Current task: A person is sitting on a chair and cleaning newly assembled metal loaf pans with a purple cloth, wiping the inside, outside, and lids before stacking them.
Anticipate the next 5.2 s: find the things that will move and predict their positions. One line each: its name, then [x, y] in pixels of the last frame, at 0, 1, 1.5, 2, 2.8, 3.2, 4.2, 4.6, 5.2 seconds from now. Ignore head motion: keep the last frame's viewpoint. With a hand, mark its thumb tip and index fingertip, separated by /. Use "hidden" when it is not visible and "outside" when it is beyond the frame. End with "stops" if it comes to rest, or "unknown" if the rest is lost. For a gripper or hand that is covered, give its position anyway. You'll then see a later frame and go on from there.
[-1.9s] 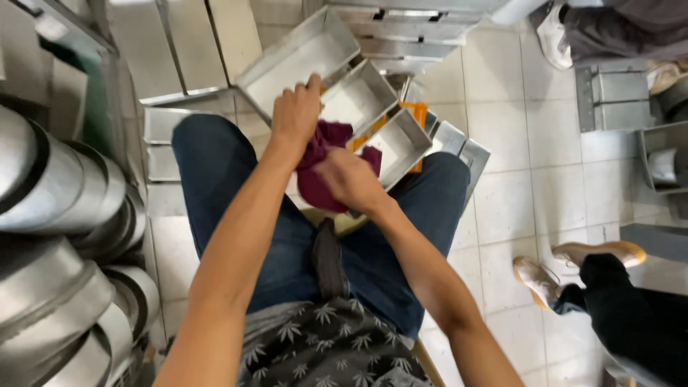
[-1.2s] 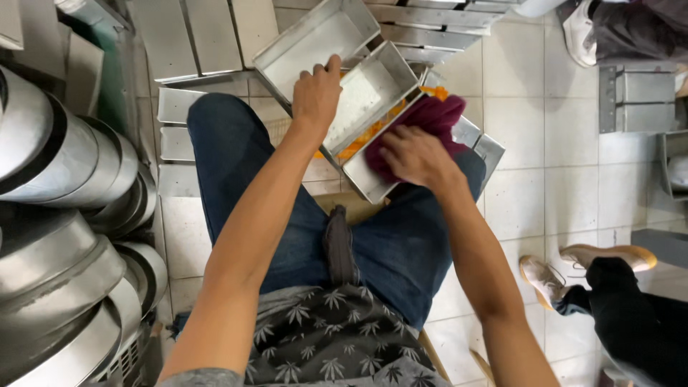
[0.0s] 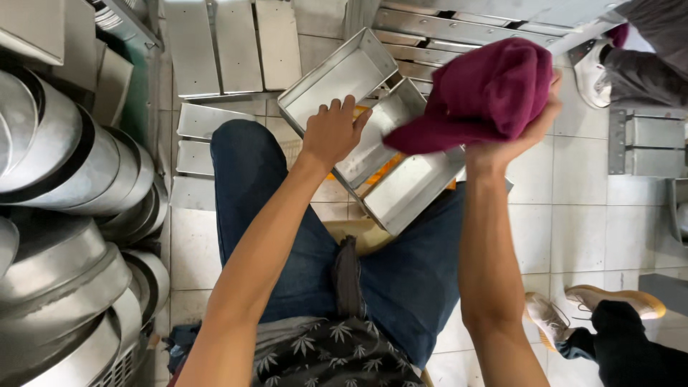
purple cloth: [484, 95] [395, 120] [389, 123] [358, 152] [361, 140] [375, 130] [367, 145] [426, 98] [399, 110]
three-compartment metal loaf pan: [376, 131] [378, 134] [376, 129] [374, 138] [377, 129] [375, 133] [383, 135] [383, 142] [385, 143]
left hand: [368, 123]/[351, 117] [374, 154]/[391, 142] [393, 140]/[401, 132] [372, 163]/[386, 155] [325, 92]/[302, 67] [296, 103]/[304, 80] [306, 108]/[316, 81] [309, 110]/[313, 91] [312, 109]/[315, 92]
right hand: [451, 115]/[452, 109] [441, 142]/[444, 140] [443, 139]/[446, 143] [439, 144]/[442, 142] [342, 180]/[350, 151] [372, 149]/[385, 133] [363, 167]/[373, 140] [433, 111]/[452, 94] [414, 120]/[417, 101]

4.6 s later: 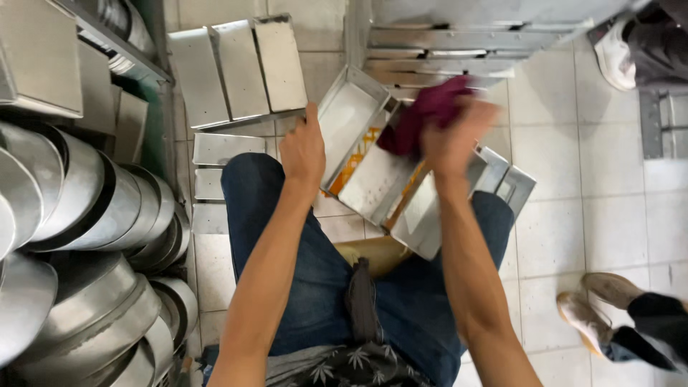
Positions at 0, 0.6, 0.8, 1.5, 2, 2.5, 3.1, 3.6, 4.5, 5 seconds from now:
purple cloth: [427, 114] [402, 125] [434, 103] [411, 125] [426, 124] [402, 150] [400, 154] [407, 139] [398, 154] [455, 107]
three-compartment metal loaf pan: [387, 161] [388, 162] [393, 163] [397, 160] [398, 160] [395, 159] [401, 161] stops
left hand: [310, 137]/[312, 118] [312, 136]/[314, 119] [309, 148]/[313, 119] [316, 131]/[317, 119] [313, 140]/[317, 120] [317, 133]/[317, 126] [323, 135]/[325, 126] [320, 139]/[322, 123] [321, 137]/[323, 128] [321, 143]/[321, 135]
right hand: [436, 125]/[454, 109] [418, 134]/[420, 114] [463, 118]/[457, 93] [426, 135]/[424, 111] [433, 140]/[430, 126] [395, 174]/[391, 138] [416, 159]/[410, 151] [429, 136]/[447, 123] [387, 179]/[407, 153] [477, 125]/[498, 94]

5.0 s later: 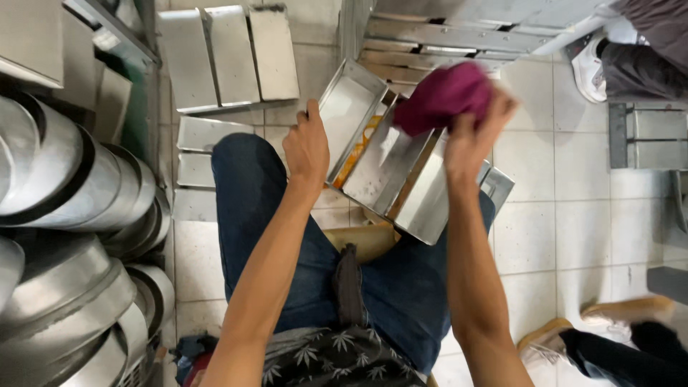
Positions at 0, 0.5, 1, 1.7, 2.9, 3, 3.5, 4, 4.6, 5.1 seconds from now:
purple cloth: [446, 97] [353, 123] [348, 108] [341, 113] [317, 126] [313, 128] [345, 169] [349, 182] [323, 137] [345, 172]
three-compartment metal loaf pan: [394, 153] [387, 154] [388, 147] [382, 147] [392, 129] [390, 131] [391, 132] [389, 130] [390, 137] [393, 140]
left hand: [314, 127]/[314, 120] [319, 117]/[325, 102] [391, 105]/[382, 89] [377, 112]/[365, 98] [341, 152]/[337, 132] [343, 158]/[330, 144] [364, 210]/[341, 210] [373, 212]/[355, 213] [338, 163]/[334, 144] [369, 214]/[372, 199]
right hand: [466, 115]/[487, 85] [401, 146]/[405, 130] [412, 157]/[403, 137] [407, 161]/[392, 138] [416, 141]/[429, 94] [414, 142]/[427, 97] [418, 141]/[422, 95] [412, 136]/[411, 92] [413, 145]/[415, 101] [413, 144]/[415, 98]

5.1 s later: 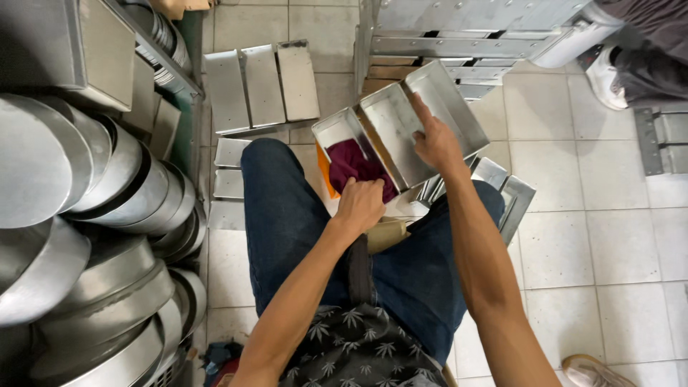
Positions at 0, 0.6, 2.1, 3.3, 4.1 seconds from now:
purple cloth: [357, 170] [339, 141] [390, 141] [354, 121] [390, 172]
left hand: [380, 207]/[383, 194] [356, 156]/[351, 144] [420, 194]/[416, 183] [357, 124]/[358, 102] [405, 198]/[400, 192]

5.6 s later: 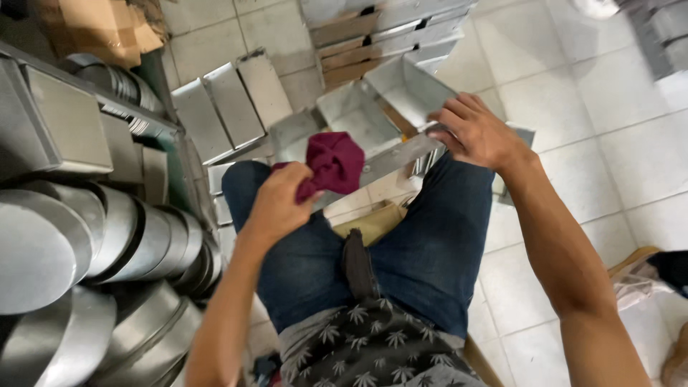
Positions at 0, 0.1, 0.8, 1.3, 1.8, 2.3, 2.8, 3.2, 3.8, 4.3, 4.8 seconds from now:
purple cloth: [328, 164] [323, 158] [258, 111] [332, 74] [393, 66] [328, 132] [315, 149] [411, 67] [419, 66] [354, 126] [309, 164]
three-compartment metal loaf pan: [363, 129] [365, 140] [343, 117] [321, 121] [351, 119] [368, 111] [368, 111] [375, 115] [378, 135] [374, 123] [374, 132]
left hand: [325, 201]/[315, 184] [315, 192]/[301, 174] [255, 118]/[246, 115] [290, 101]/[338, 86] [262, 141]/[297, 153] [274, 153]/[293, 145] [303, 157]/[298, 160] [287, 154]/[307, 146] [286, 174]/[309, 175] [283, 177]/[305, 175] [297, 181]/[299, 177]
right hand: [430, 141]/[430, 129] [421, 126]/[422, 116] [402, 52]/[395, 53] [351, 91]/[365, 42] [369, 63]/[389, 57] [291, 169]/[284, 149] [274, 197]/[277, 187] [407, 78]/[409, 69] [429, 66]/[432, 59] [341, 159]/[336, 140] [284, 218]/[273, 196]

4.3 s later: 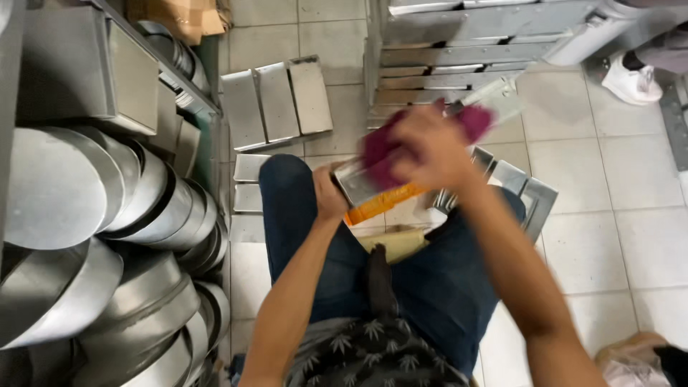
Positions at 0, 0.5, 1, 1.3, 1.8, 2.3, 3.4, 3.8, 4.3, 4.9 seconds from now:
purple cloth: [414, 142] [366, 167] [544, 88] [526, 121] [595, 92] [493, 116] [463, 150] [510, 132] [517, 130] [529, 139]
three-compartment metal loaf pan: [425, 145] [422, 153] [425, 148] [420, 139] [459, 117] [454, 137] [455, 145] [455, 147] [449, 151] [453, 160]
left hand: [325, 175]/[345, 178] [338, 182]/[340, 179] [338, 172]/[333, 168] [307, 169]/[321, 172] [303, 134]/[306, 125] [382, 109]/[412, 139] [371, 144]/[377, 125] [373, 129]/[388, 127] [376, 130]/[390, 139] [381, 133]/[390, 148]
right hand: [392, 171]/[393, 151] [328, 213]/[324, 189] [573, 69]/[571, 66] [538, 96]/[532, 82] [609, 36]/[577, 46] [516, 92]/[508, 77] [408, 163]/[423, 163] [454, 133]/[480, 123] [496, 126]/[520, 113] [506, 131]/[514, 147]

